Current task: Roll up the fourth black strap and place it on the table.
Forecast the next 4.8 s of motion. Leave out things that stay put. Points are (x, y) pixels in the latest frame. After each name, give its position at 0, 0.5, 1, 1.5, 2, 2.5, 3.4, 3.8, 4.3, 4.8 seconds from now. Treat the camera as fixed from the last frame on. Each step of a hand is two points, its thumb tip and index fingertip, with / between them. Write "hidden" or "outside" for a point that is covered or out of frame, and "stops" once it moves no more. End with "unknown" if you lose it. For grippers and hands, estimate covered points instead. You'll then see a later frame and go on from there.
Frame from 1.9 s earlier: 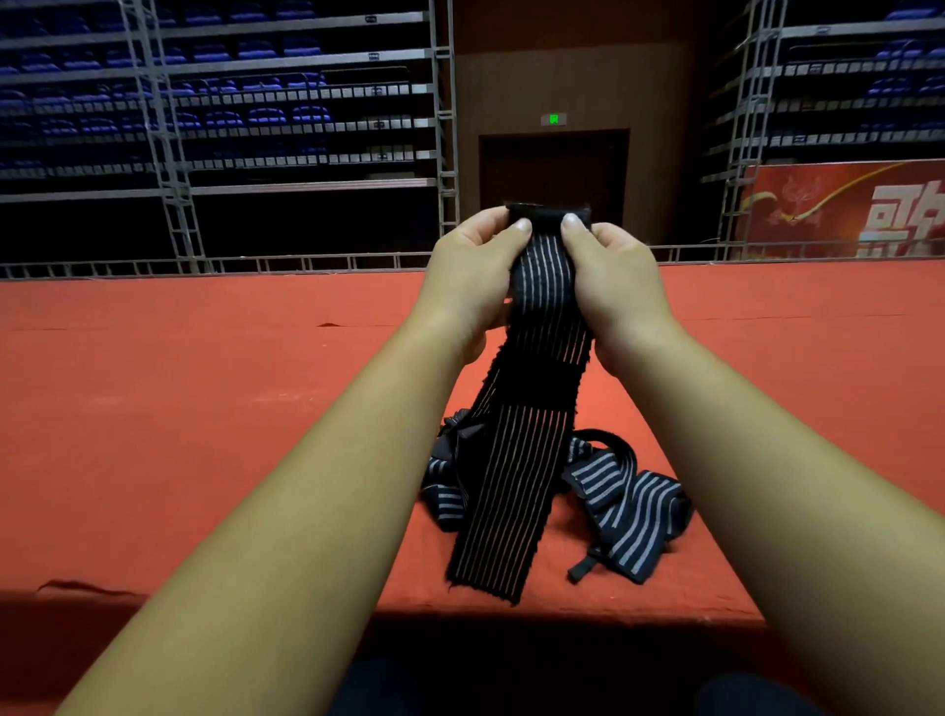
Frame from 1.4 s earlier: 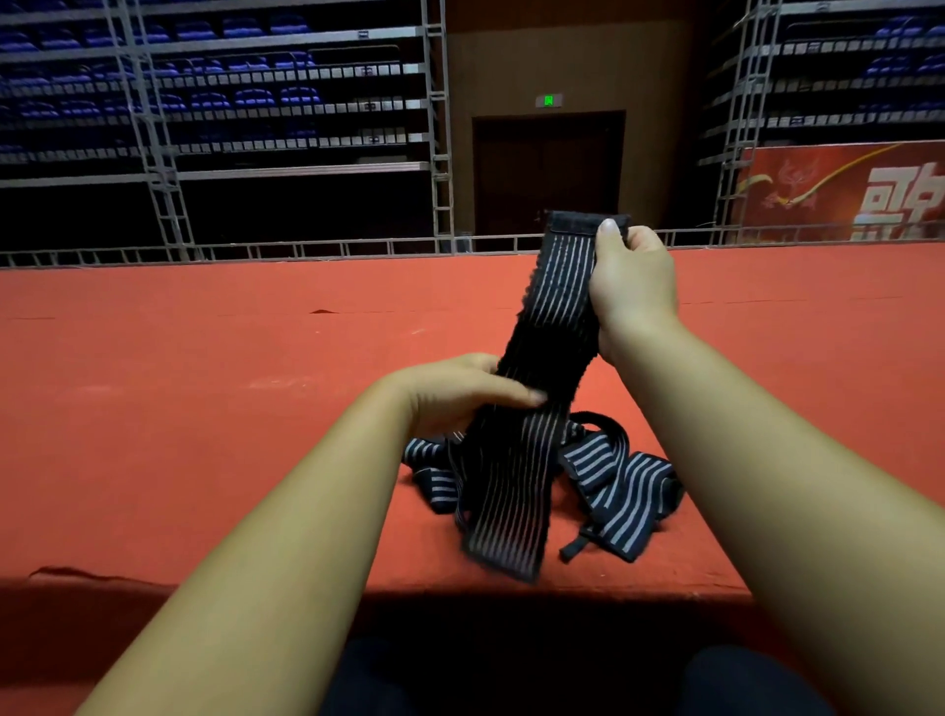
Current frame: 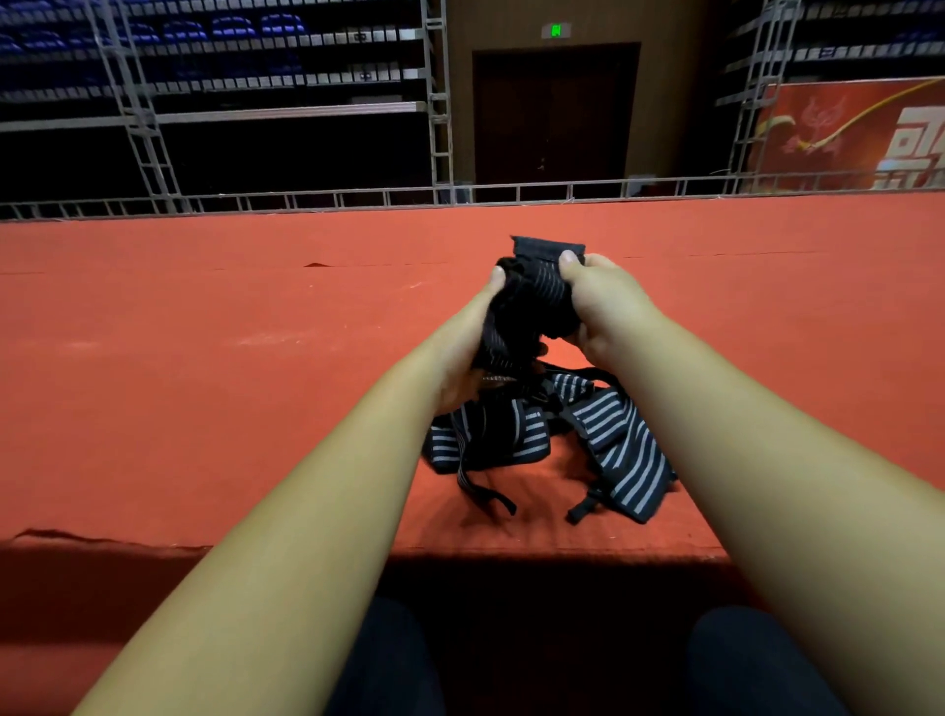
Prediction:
black strap with thin white stripes: (524, 317) (523, 343) (550, 385) (555, 434) (556, 427) (551, 437) (550, 444) (554, 438) (552, 427) (551, 427)
left hand: (506, 271)/(542, 327) (522, 361)/(483, 335) (550, 376)/(558, 379) (525, 375)/(530, 385) (531, 333)/(542, 324) (530, 367)/(540, 356) (527, 376)/(536, 357) (527, 370)/(534, 358) (526, 354)/(533, 340) (531, 360)/(525, 352)
right hand: (563, 260)/(547, 272) (563, 264)/(553, 282) (584, 229)/(571, 245) (565, 332)/(556, 351) (563, 332)/(557, 318) (562, 351)/(552, 358) (566, 354)/(554, 366) (572, 354)/(571, 343) (568, 349)/(569, 346) (576, 350)/(556, 364)

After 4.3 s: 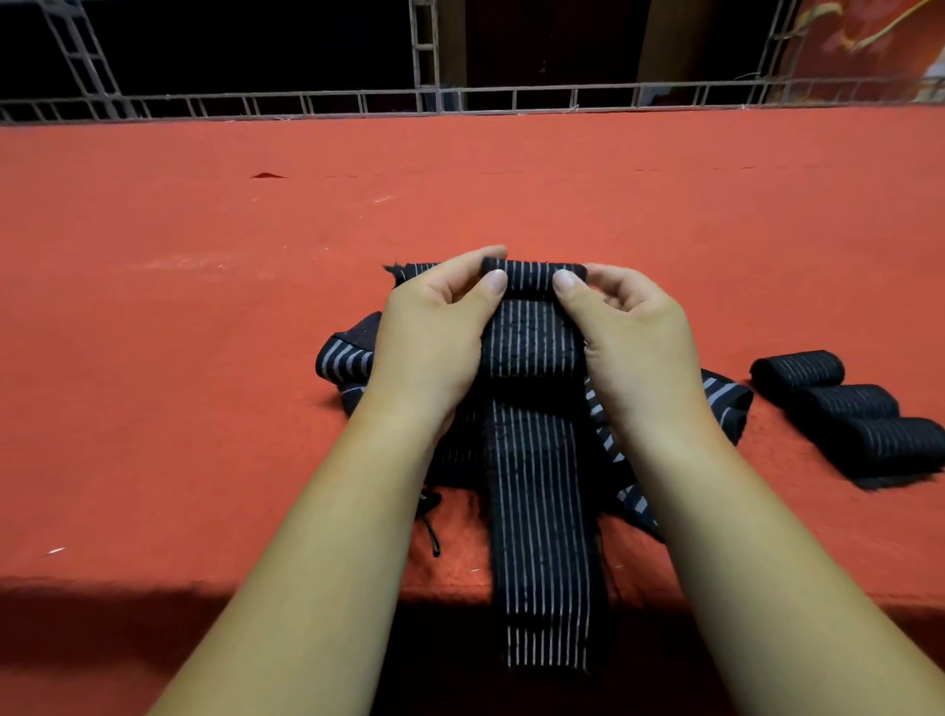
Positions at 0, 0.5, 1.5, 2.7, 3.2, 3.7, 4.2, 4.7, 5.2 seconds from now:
black strap with thin white stripes: (534, 399) (534, 398) (526, 398) (527, 390) (537, 374) (540, 366) (544, 364) (553, 360) (548, 356)
left hand: (496, 281)/(509, 259) (505, 293)/(496, 278) (491, 290)/(491, 268) (488, 287)/(499, 255) (497, 288)/(534, 256) (522, 289)/(520, 222) (581, 385)/(545, 324) (568, 395)/(550, 356) (538, 332)/(537, 323)
right hand: (567, 273)/(568, 270) (578, 276)/(545, 299) (539, 296)/(530, 306) (570, 254)/(534, 294) (585, 260)/(570, 253) (587, 254)/(582, 245) (587, 309)/(591, 263) (605, 280)/(612, 249) (591, 279)/(590, 242)

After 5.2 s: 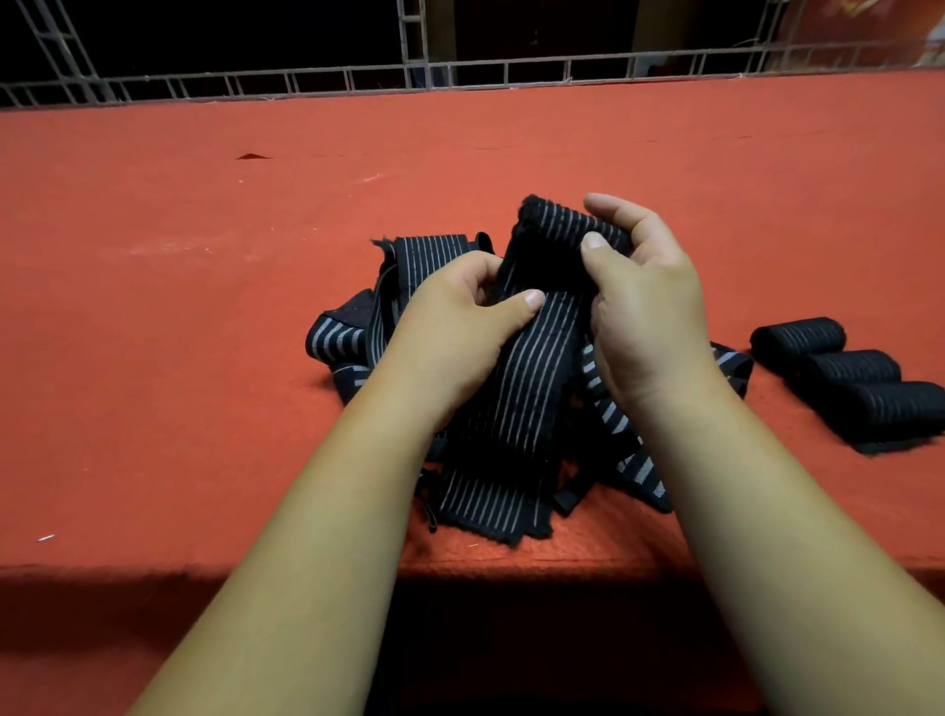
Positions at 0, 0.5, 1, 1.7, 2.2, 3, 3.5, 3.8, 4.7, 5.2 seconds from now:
black strap with thin white stripes: (543, 325) (536, 319) (527, 319) (527, 301) (526, 291) (534, 286) (535, 280) (537, 283) (526, 271) (537, 268)
left hand: (533, 300)/(532, 291) (515, 245)/(501, 205) (500, 255)/(499, 233) (500, 222)/(509, 274) (491, 259)/(495, 227) (506, 221)/(508, 300) (504, 223)/(490, 214) (508, 237)/(499, 220) (498, 238)/(520, 247) (510, 241)/(518, 226)
right hand: (587, 243)/(585, 204) (552, 251)/(572, 205) (557, 234)/(554, 210) (569, 237)/(561, 215) (567, 214)/(523, 251) (557, 220)/(576, 194) (589, 215)/(568, 222) (580, 224)/(575, 209) (566, 255)/(523, 255) (555, 244)/(550, 227)

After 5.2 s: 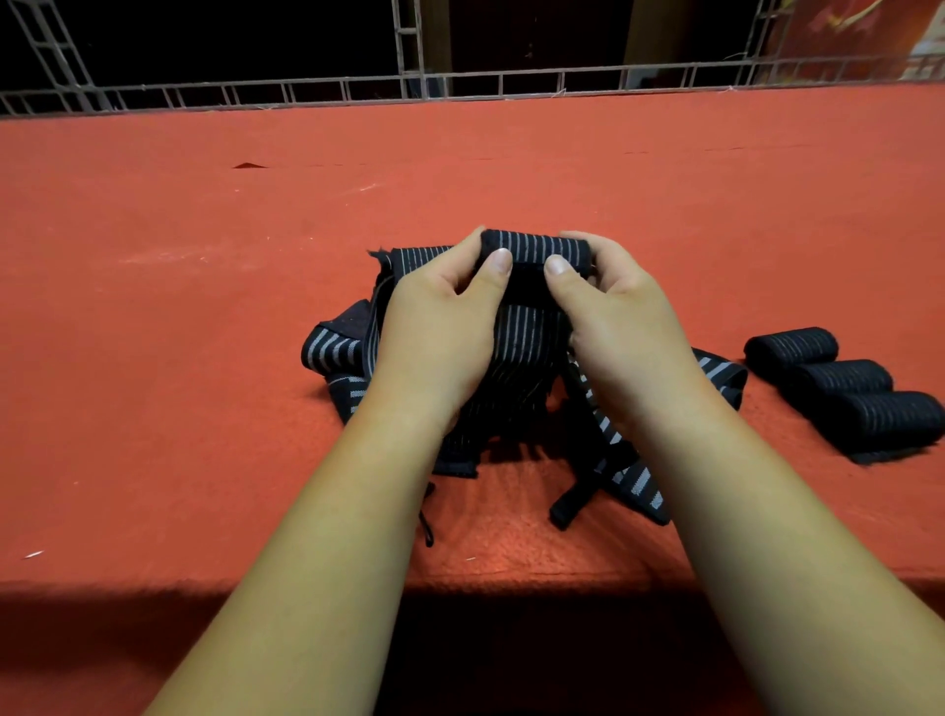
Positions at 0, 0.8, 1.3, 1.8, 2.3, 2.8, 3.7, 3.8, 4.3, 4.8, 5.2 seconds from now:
black strap with thin white stripes: (532, 281) (522, 291) (508, 288) (516, 292) (541, 294) (550, 285) (613, 282) (638, 288) (739, 313) (828, 298) (795, 287)
left hand: (505, 254)/(513, 240) (488, 276)/(486, 243) (474, 274)/(478, 251) (482, 285)/(481, 253) (505, 294)/(516, 247) (522, 238)/(548, 266) (584, 262)/(587, 253) (600, 262)/(604, 269) (725, 337)/(707, 285) (826, 319)/(786, 288) (786, 311)/(761, 293)
right hand: (549, 258)/(544, 240) (505, 324)/(518, 283) (528, 325)/(503, 303) (533, 305)/(516, 300) (587, 237)/(532, 280) (584, 245)/(596, 218) (645, 270)/(613, 271) (675, 282)/(637, 265) (765, 285)/(749, 260) (855, 280)/(858, 257) (826, 289)/(828, 257)

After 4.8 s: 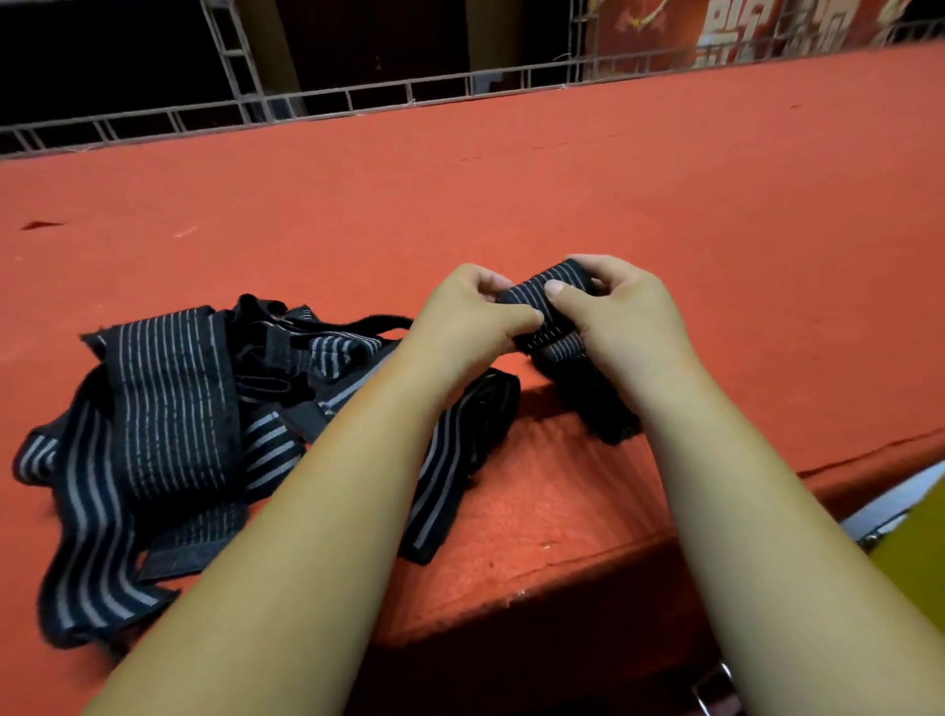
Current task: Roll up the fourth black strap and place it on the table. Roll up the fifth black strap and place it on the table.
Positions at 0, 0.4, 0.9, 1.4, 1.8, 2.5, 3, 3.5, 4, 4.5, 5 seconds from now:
black strap with thin white stripes: (546, 300) (545, 286) (542, 313) (533, 322) stops
black strap with thin white stripes: (174, 413) (174, 413) (174, 413) (174, 413) (174, 413) (163, 421) (155, 409) (205, 387) (195, 437) (183, 431) (145, 396)
left hand: (541, 322)/(514, 295) (540, 310)/(524, 295) (538, 337)/(525, 325) (474, 319)/(498, 303) (295, 350)/(339, 331) (118, 449)/(95, 415) (125, 441)/(144, 403) (124, 392)/(179, 378) outside/(121, 359) (89, 485)/(127, 362) (54, 410)/(66, 455)
right hand: (558, 281)/(564, 257) (563, 285)/(568, 254) (558, 325)/(555, 327) (569, 293)/(540, 275) (363, 332)/(328, 324) (164, 420)/(200, 393) (171, 410)/(136, 398) (243, 395)/(180, 380) (201, 407)/(182, 436) (163, 384)/(134, 389) (153, 351)/(167, 323)

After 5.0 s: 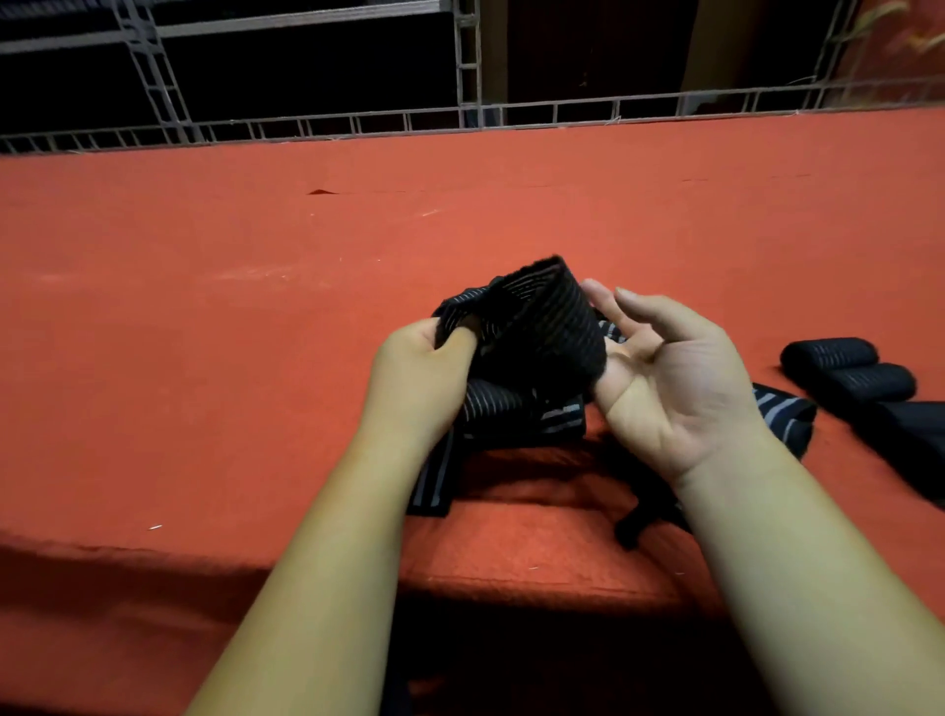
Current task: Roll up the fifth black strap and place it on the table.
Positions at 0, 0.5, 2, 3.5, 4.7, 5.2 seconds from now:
black strap with thin white stripes: (532, 337) (571, 354) (534, 353) (533, 471) (561, 370) (579, 391)
left hand: (467, 330)/(462, 367) (548, 367)/(511, 337) (509, 288)/(533, 293) (474, 313)/(479, 307) (531, 145)/(560, 162) (483, 159)/(516, 168)
right hand: (605, 301)/(574, 282) (611, 357)/(586, 289) (572, 302)/(563, 302) (524, 329)/(509, 334) (542, 251)/(532, 208) (577, 259)/(558, 264)

